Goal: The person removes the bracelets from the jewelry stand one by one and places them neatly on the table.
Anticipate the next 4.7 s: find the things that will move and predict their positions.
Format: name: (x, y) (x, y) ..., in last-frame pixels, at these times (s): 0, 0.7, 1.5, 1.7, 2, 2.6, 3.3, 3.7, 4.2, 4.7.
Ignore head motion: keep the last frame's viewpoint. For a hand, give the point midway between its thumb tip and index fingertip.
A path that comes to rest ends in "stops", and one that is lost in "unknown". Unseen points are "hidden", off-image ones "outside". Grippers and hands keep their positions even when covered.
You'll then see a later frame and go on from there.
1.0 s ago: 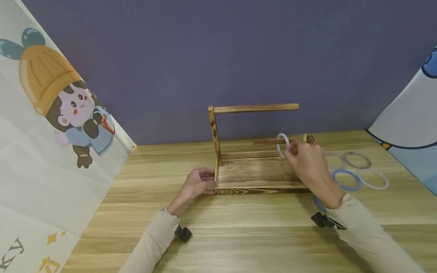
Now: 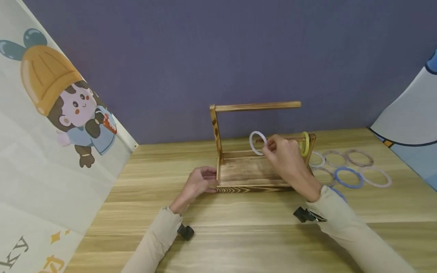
white bracelet: (258, 143) (283, 146) (318, 146) (326, 149) (341, 156) (354, 171) (366, 187) (366, 194) stops
right hand: (269, 145) (298, 145) (335, 145) (344, 148) (358, 153) (372, 166) (379, 181) (381, 188) stops

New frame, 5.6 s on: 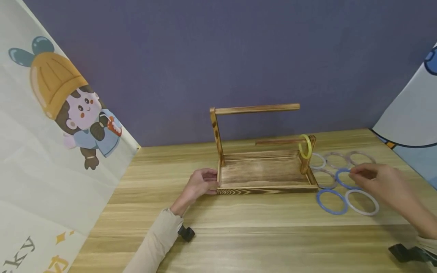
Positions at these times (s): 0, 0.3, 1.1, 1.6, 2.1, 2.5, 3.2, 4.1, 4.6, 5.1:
yellow bracelet: (305, 146) (305, 146) (304, 145) (303, 143) (302, 142) (299, 141) (286, 141) (264, 141) (260, 142) (286, 145)
right hand: (353, 175) (334, 159) (311, 151) (311, 148) (310, 147) (309, 146) (295, 147) (272, 147) (270, 144) (299, 145)

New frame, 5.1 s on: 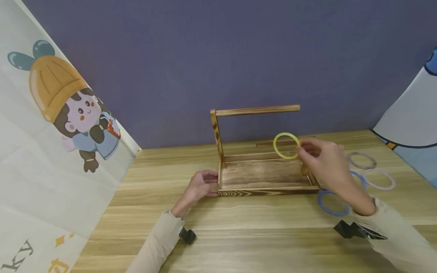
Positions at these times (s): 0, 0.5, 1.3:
yellow bracelet: (287, 146) (315, 150) (345, 168)
right hand: (300, 146) (332, 151) (367, 166)

